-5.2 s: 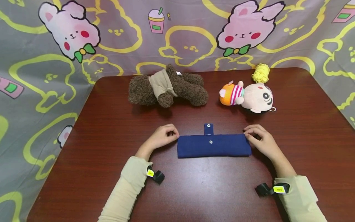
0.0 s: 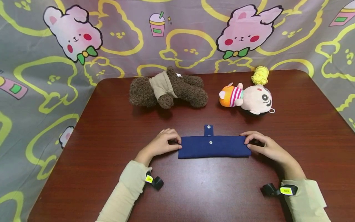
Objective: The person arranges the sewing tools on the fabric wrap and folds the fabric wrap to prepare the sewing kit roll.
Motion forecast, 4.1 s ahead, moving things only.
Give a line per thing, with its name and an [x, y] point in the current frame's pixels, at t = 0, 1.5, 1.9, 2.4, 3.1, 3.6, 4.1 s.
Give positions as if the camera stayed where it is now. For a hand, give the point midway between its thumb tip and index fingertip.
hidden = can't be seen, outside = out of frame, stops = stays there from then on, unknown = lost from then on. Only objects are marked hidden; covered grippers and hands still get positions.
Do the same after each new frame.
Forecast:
left hand: [181, 146] [182, 150] [182, 151] [182, 147] [195, 135] [209, 145] [208, 153]
right hand: [247, 145] [245, 149] [244, 149] [245, 143] [216, 127] [212, 127] [212, 127]

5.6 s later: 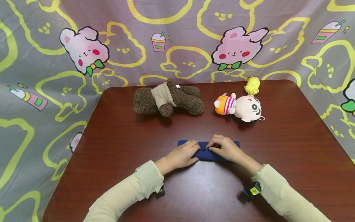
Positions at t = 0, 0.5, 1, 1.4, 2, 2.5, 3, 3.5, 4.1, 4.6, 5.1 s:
navy blue fabric wrap with snap tab: [209, 151] [209, 151] [209, 149] [209, 147] stops
left hand: [199, 154] [201, 151] [204, 152] [206, 149] stops

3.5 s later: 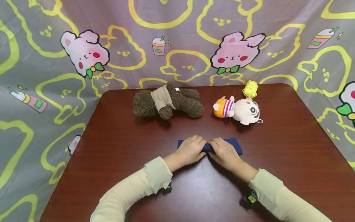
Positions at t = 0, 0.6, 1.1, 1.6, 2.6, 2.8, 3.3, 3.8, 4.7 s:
left hand: [205, 148] [206, 147] [206, 148] [205, 149] [205, 150] [204, 151] [204, 152] [203, 153] [183, 145]
right hand: [209, 148] [209, 147] [210, 149] [208, 150] [207, 150] [207, 151] [206, 151] [208, 153] [232, 145]

